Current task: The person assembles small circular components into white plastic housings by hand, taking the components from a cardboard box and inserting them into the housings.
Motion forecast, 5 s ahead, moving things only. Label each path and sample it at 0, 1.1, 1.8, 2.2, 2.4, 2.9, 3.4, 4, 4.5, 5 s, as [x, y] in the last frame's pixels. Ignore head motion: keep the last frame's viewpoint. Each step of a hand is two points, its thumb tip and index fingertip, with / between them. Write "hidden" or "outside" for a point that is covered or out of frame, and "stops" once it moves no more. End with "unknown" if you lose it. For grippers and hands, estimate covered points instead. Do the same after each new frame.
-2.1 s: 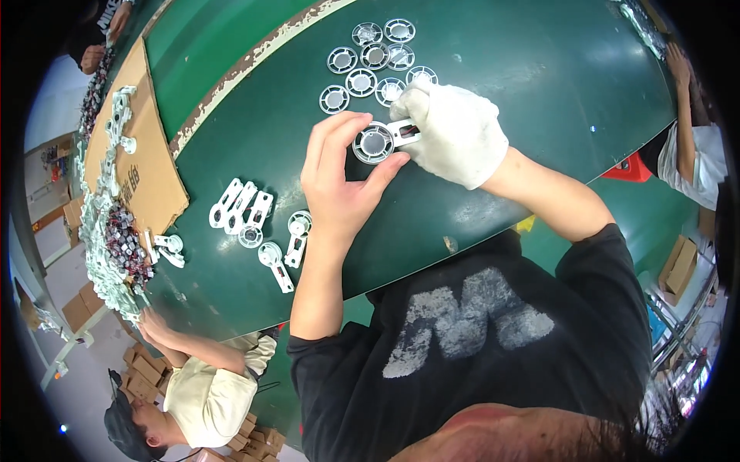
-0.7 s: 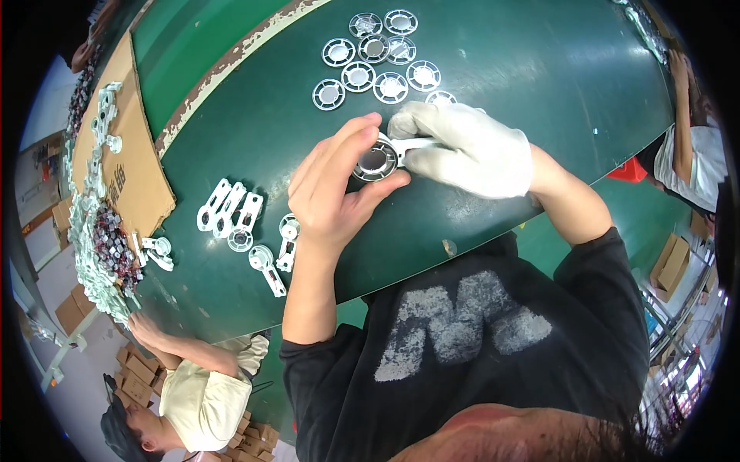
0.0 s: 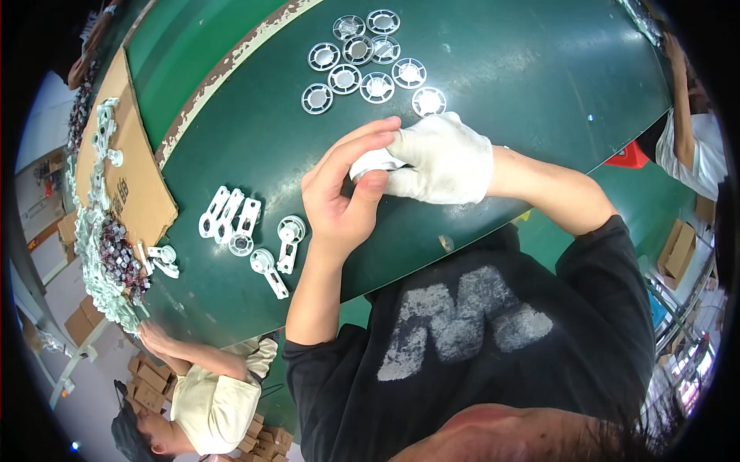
white plastic fan housing: [376, 165] [196, 52] stops
white plastic fan housing: [214, 211] [214, 211] [387, 88] [472, 5] [453, 18] [425, 69] [393, 134] [398, 131] [417, 140] [392, 157]
round chrome grille cover: [429, 103] [429, 103] [433, 107] [435, 109] [435, 113] [375, 141] [373, 135] [373, 133] hidden hidden
left hand: [402, 179]/[386, 132] [204, 200]/[196, 194] [389, 109]/[369, 78] [439, 121]/[421, 90] [413, 123]/[406, 89] [362, 151]/[324, 122] [393, 148]/[365, 108] [391, 153]/[371, 103] [391, 158]/[392, 123] [397, 163]/[386, 127]
right hand: [371, 190]/[372, 166] [379, 159]/[366, 140] [378, 94]/[371, 62] [419, 18]/[423, 2] [421, 51]/[413, 30] [375, 143]/[380, 136] [395, 138]/[393, 118] [391, 129]/[391, 114] [388, 167]/[401, 155] [376, 166]/[371, 151]

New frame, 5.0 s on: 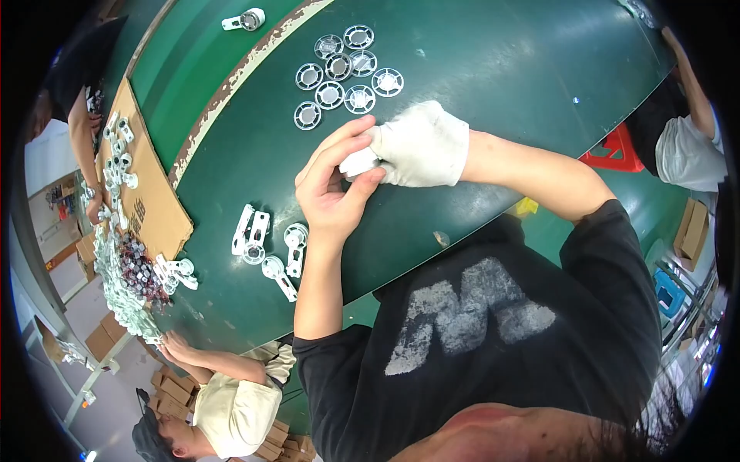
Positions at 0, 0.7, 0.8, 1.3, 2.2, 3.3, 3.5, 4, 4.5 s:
white plastic fan housing: [361, 162] [215, 101] [206, 29] [206, 29] [206, 29] [206, 29] [206, 29] [206, 29] hidden
white plastic fan housing: [242, 229] [242, 229] [242, 229] [247, 225] [369, 99] [377, 135] [372, 135] [352, 140] [159, 118]
round chrome grille cover: hidden [209, 126] [215, 22] [215, 22] [215, 22] [215, 22] [215, 22] hidden hidden
round chrome grille cover: [308, 115] [308, 115] [308, 115] [308, 115] [301, 119] [360, 142] [363, 143] hidden hidden
left hand: [383, 166]/[369, 134] [205, 111]/[215, 109] [180, 124]/[179, 120] [243, 235]/[234, 225] [320, 121]/[295, 103] [376, 158]/[358, 135] [373, 162]/[354, 131] [363, 143]/[365, 119] [176, 146]/[177, 134]
right hand: [367, 171]/[362, 157] [355, 132]/[345, 100] [359, 133]/[346, 106] [370, 144]/[359, 125] [378, 101]/[377, 82] [371, 152]/[386, 144] [360, 165]/[366, 155] [355, 167]/[366, 143] [367, 147]/[351, 125]

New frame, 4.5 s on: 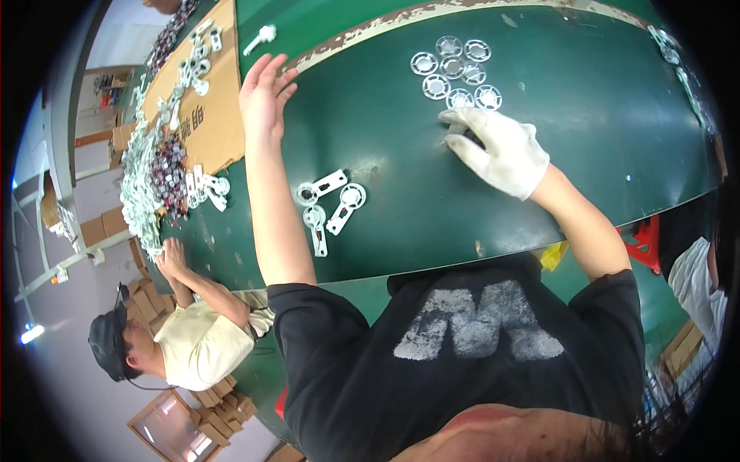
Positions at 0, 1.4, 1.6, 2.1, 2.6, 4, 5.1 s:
white plastic fan housing: [320, 187] [477, 79] [467, 100] [458, 127] [456, 133] [313, 32] [320, 2]
white plastic fan housing: [347, 208] [347, 208] [347, 208] [347, 208] [347, 208] [347, 208] [493, 70]
round chrome grille cover: [460, 100] [443, 126] [434, 116] [443, 122] [439, 128] [300, 46] outside
left hand: [270, 66]/[273, 58] [455, 130]/[445, 102] [448, 129]/[429, 100] [459, 138]/[437, 119] [468, 149]/[432, 113] [280, 46]/[292, 49] [445, 113]/[435, 84]
right hand: [457, 142]/[451, 118] [477, 93]/[483, 71] [474, 113]/[478, 93] [469, 140]/[468, 115] [468, 147]/[464, 121] [454, 142]/[448, 110] [475, 86]/[482, 71]

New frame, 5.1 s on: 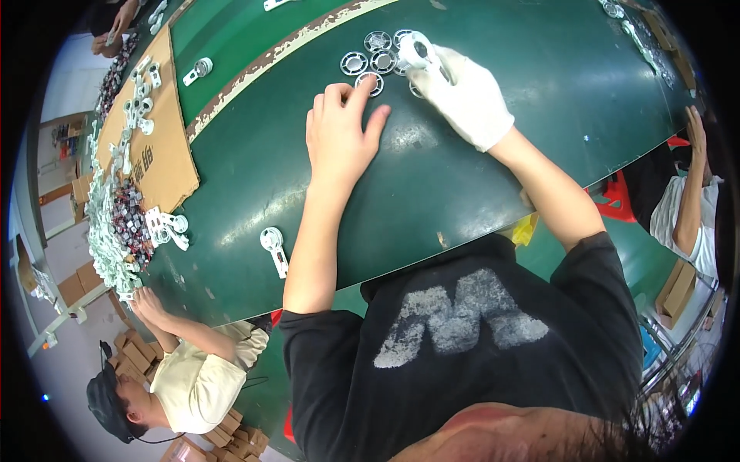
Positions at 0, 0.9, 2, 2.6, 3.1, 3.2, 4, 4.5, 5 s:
white plastic fan housing: [423, 58] [411, 117] [417, 133] [400, 161] [224, 57] [211, 26] stops
white plastic fan housing: [275, 251] [275, 251] [275, 251] [275, 251] [275, 251] [275, 251] [308, 209] [388, 152] [415, 90]
round chrome grille cover: [370, 84] [397, 123] [399, 138] [263, 99] [211, 91] hidden hidden hidden hidden
left hand: [383, 111]/[368, 84] [397, 144]/[399, 124] [409, 150]/[388, 117] [418, 174]/[417, 136] [203, 87]/[214, 85] [187, 97]/[196, 91] [308, 204]/[293, 185] [379, 168]/[368, 128] [371, 79]/[353, 50]
right hand: [407, 77]/[414, 61] [420, 127]/[411, 106] [410, 151]/[412, 154] [395, 175]/[397, 152] [394, 156]/[383, 131] [393, 161]/[382, 137] [389, 166]/[382, 150] [379, 181]/[364, 129] [402, 100]/[405, 75]

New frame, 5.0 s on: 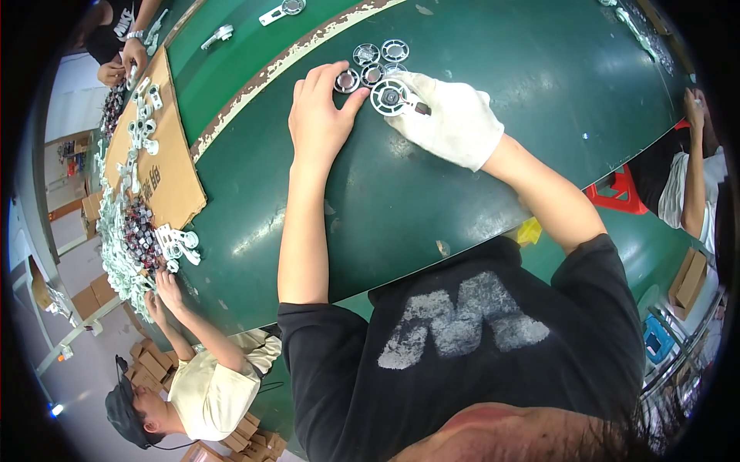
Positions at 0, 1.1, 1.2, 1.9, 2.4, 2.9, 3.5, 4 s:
white plastic fan housing: [404, 100] [398, 152] [398, 152] [397, 160] [385, 168] [378, 175] [259, 47] outside
round chrome grille cover: [347, 81] [381, 152] [381, 152] [377, 157] [380, 174] [300, 107] [245, 66] hidden
left hand: [362, 92]/[342, 64] [385, 166]/[386, 135] [386, 167]/[386, 133] [396, 174]/[377, 136] [394, 190]/[387, 140] [401, 176]/[393, 148] [241, 74]/[248, 71] [166, 115]/[167, 111]
right hand: [391, 113]/[393, 87] [395, 156]/[402, 142] [396, 156]/[403, 142] [402, 162]/[405, 148] [375, 190]/[385, 179] [386, 179]/[384, 167] [391, 164]/[381, 141] [398, 161]/[389, 154]

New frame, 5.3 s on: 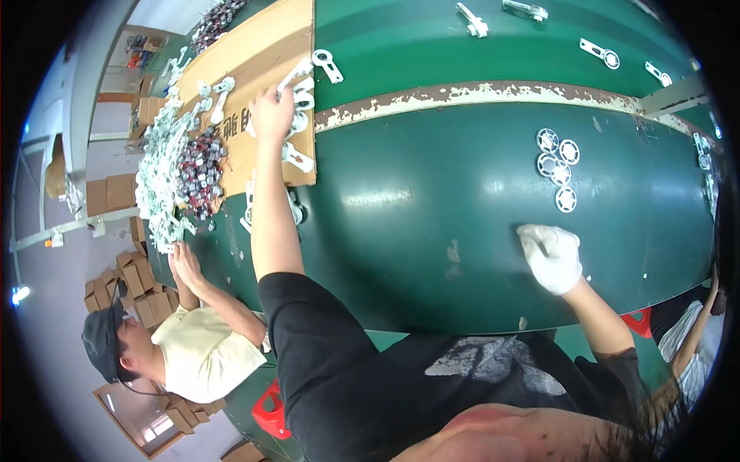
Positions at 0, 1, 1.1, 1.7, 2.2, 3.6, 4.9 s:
white plastic fan housing: [327, 65] [327, 65] [327, 65] [454, 106] [569, 177] [514, 212] [485, 227]
round chrome grille cover: [565, 199] [565, 199] [565, 199] [565, 199] hidden [522, 221] hidden
bunch of white plastic housings: [295, 115] [367, 217] stops
small pile of white plastic housings: [251, 206] [293, 221] [310, 224] [315, 242] stops
left hand: [284, 89]/[281, 88] [283, 202]/[272, 186] [303, 207]/[289, 191] [362, 37]/[346, 31] [589, 192]/[593, 174] [515, 231]/[522, 213] [526, 258]/[532, 223]
right hand: [525, 238]/[523, 233] [519, 235]/[513, 225] [519, 236]/[513, 228] [513, 234]/[504, 226] [561, 199]/[574, 177] [539, 225]/[535, 208] [502, 251]/[501, 234]

